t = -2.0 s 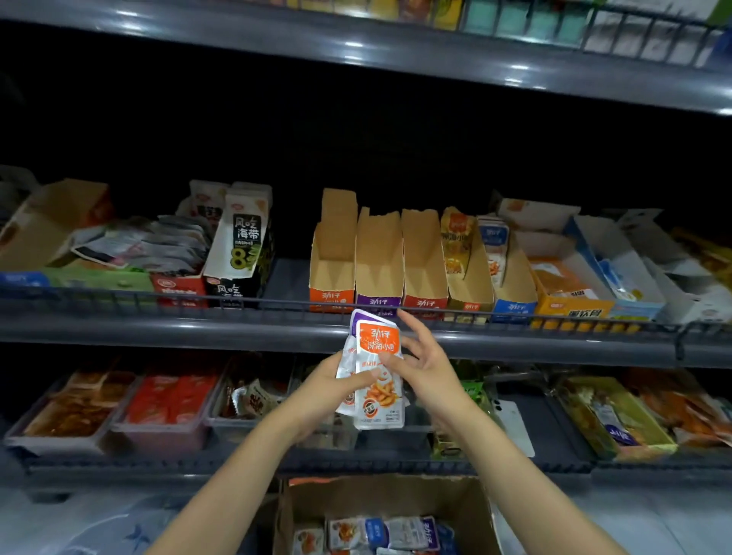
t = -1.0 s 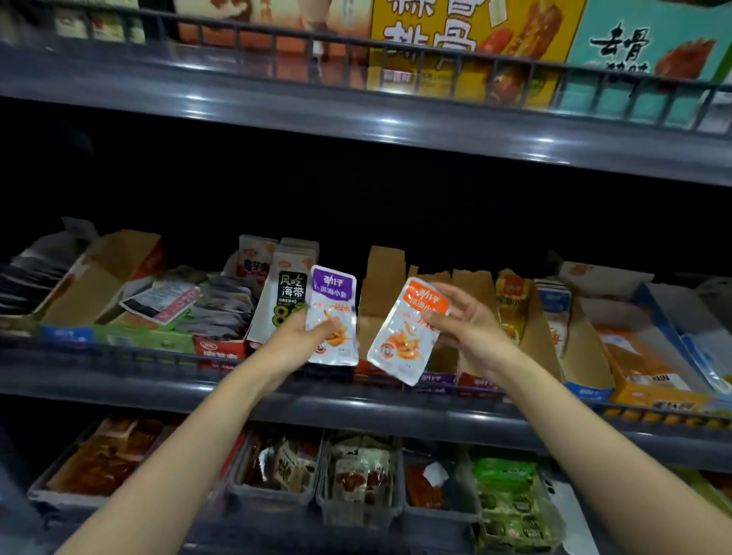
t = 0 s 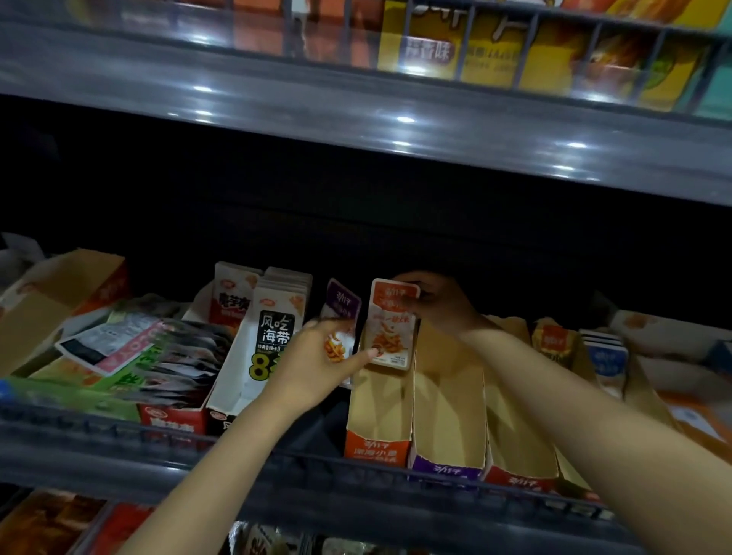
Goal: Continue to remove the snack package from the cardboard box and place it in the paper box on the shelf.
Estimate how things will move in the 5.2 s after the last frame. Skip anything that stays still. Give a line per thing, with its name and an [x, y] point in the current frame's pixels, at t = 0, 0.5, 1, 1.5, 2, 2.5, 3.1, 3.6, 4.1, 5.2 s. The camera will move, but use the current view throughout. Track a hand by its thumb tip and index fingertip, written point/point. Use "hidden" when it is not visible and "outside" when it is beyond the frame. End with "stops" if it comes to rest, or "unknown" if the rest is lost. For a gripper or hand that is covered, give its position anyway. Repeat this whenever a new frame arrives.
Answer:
orange-topped snack packet: [390, 324] [387, 330] [389, 341] [389, 339] [388, 334] stops
purple-topped snack packet: [339, 326] [344, 346] [342, 353] [343, 342] [401, 347] [517, 353] [477, 312] [442, 347] stops
left hand: [376, 350]/[355, 320] [378, 374]/[363, 346] [364, 381]/[361, 354] [364, 365]/[355, 337] [411, 358]/[384, 312] [497, 362]/[512, 370] [434, 351]/[422, 334] [426, 362]/[426, 329] [434, 362]/[427, 332] outside
right hand: [394, 300]/[392, 282] [389, 307]/[385, 288] [385, 313]/[383, 298] [385, 320]/[397, 280] [409, 312]/[409, 284] [550, 340]/[547, 315] [487, 289]/[488, 274] [448, 313]/[447, 313] [451, 322]/[447, 302] outside

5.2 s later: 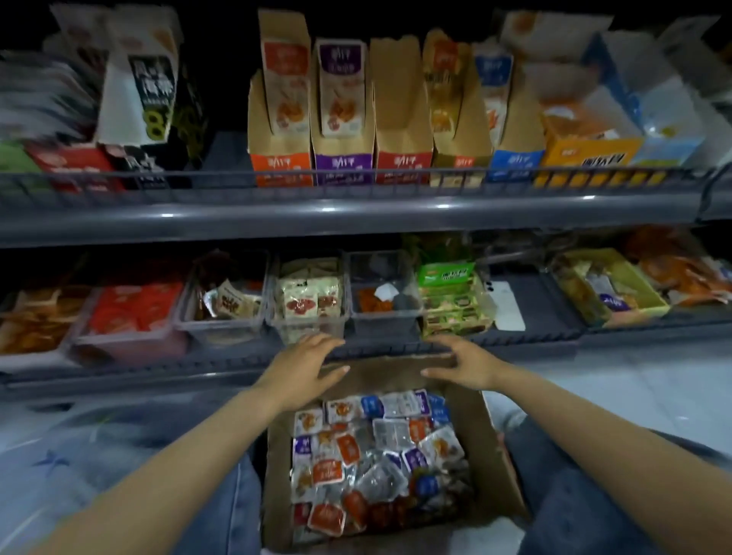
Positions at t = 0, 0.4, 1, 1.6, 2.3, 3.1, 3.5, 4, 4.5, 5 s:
pair of purple-topped snack packets: [428, 451] [428, 451] [421, 447] [410, 415] [426, 373] [376, 312] [377, 311] [378, 243] [360, 137] [377, 56]
left hand: [350, 363]/[348, 333] [349, 413]/[337, 398] [371, 416]/[358, 404] [378, 407]/[364, 399] [415, 376]/[411, 385] [373, 319]/[374, 308] [377, 325]/[381, 310] [360, 255]/[365, 252] [327, 134]/[338, 138] [312, 50]/[299, 44]
right hand: [421, 370]/[423, 338] [420, 419]/[425, 408] [426, 438]/[423, 437] [408, 418]/[416, 412] [434, 352]/[433, 369] [382, 310]/[366, 308] [389, 308]/[397, 303] [387, 212]/[396, 174] [364, 114]/[373, 61] [377, 28]/outside

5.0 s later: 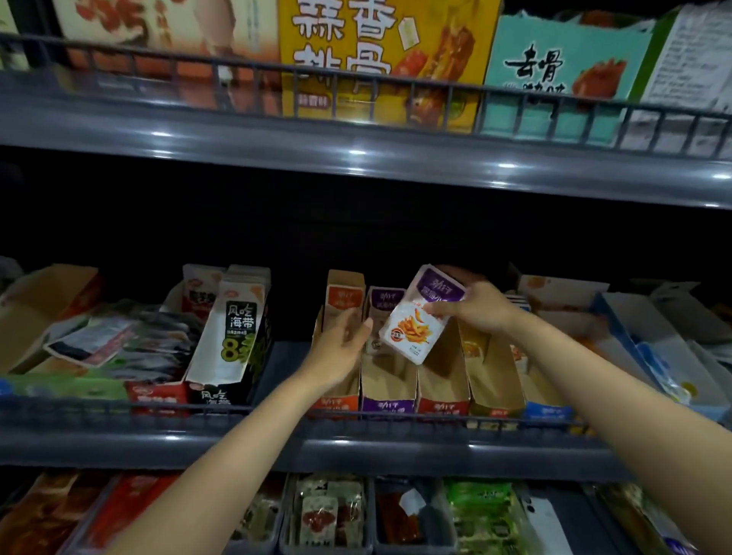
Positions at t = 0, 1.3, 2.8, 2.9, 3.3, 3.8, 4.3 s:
pair of purple-topped snack packets: [421, 314] [386, 323] stops
left hand: [372, 318]/[360, 302] [383, 337]/[367, 310] outside outside outside outside outside
right hand: [424, 307]/[428, 278] [383, 319]/[381, 275] outside outside outside outside outside

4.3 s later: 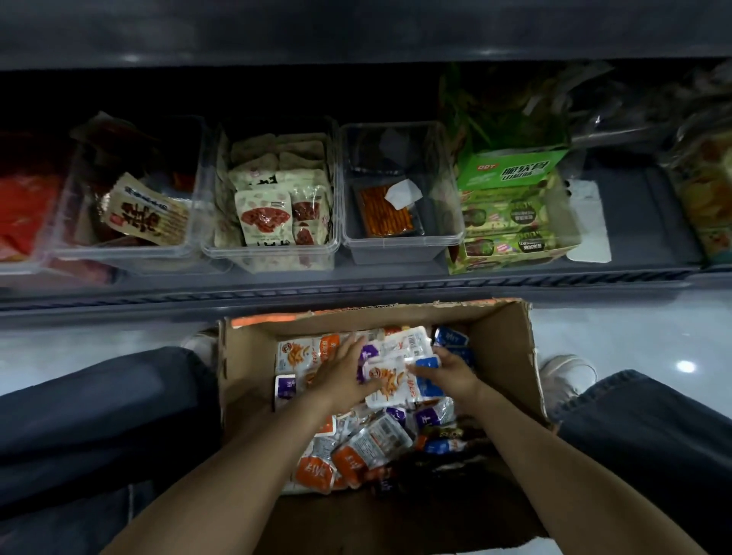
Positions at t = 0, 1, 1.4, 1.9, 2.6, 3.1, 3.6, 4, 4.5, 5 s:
blue-topped snack packet: [403, 380] [446, 389] [436, 390] [458, 338] hidden hidden hidden outside outside outside
bunch of purple-topped snack packets: [391, 349] [384, 382] [377, 312] [441, 347] outside hidden hidden outside outside hidden
left hand: [388, 378]/[367, 330] [403, 452]/[404, 372] [391, 350]/[390, 305] [447, 403]/[439, 331] unknown
right hand: [411, 370]/[416, 362] [468, 358]/[466, 333] [451, 344]/[469, 302] [486, 280]/[518, 230] unknown

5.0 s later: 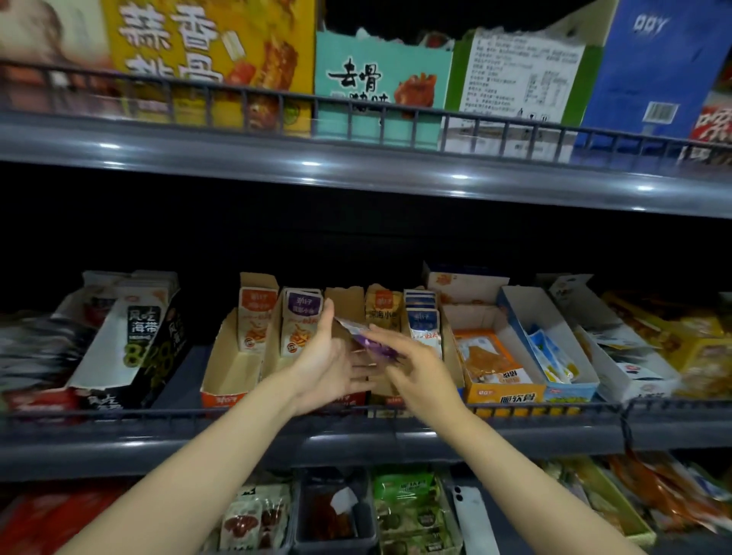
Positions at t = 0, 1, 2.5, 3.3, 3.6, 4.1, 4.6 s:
bunch of purple-topped snack packets: [368, 341] [305, 322] stops
left hand: [334, 302]/[381, 331] [259, 326]/[275, 329] [281, 339]/[278, 311] [274, 440]/[266, 380] outside/[274, 514] outside outside
right hand: [376, 360]/[362, 327] [311, 322]/[322, 296] [303, 319]/[298, 280] [326, 448]/[321, 389] outside/[335, 522] outside outside

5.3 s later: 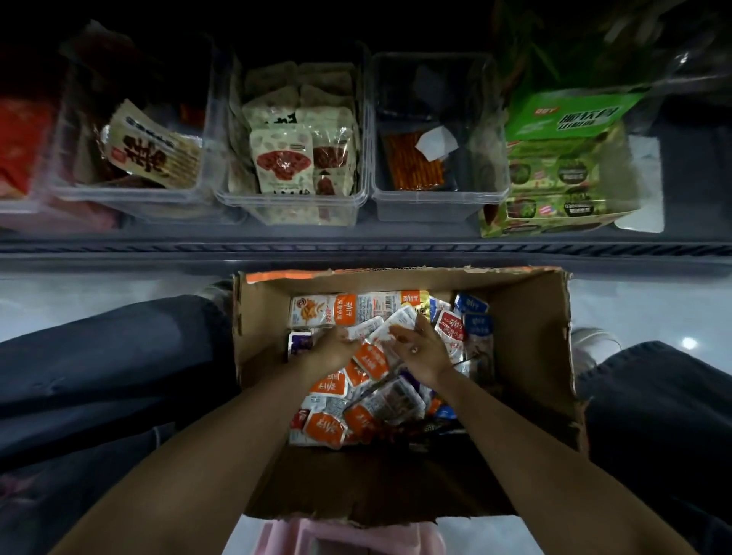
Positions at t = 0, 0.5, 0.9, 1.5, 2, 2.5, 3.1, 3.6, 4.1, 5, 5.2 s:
pair of orange-topped snack packets: [382, 347] [377, 373] [381, 376] [415, 333] [441, 295] [424, 246] [399, 209] hidden hidden hidden hidden
left hand: [361, 340]/[351, 337] [370, 379]/[369, 368] [375, 388]/[372, 382] [410, 338]/[404, 307] [391, 292]/[382, 277] [293, 142]/[275, 118] [404, 139]/[443, 69] unknown
right hand: [386, 340]/[387, 328] [388, 370]/[396, 352] [395, 371]/[398, 367] [425, 326]/[459, 309] [525, 296]/[539, 288] [499, 290]/[444, 256] [380, 275]/[507, 193] unknown

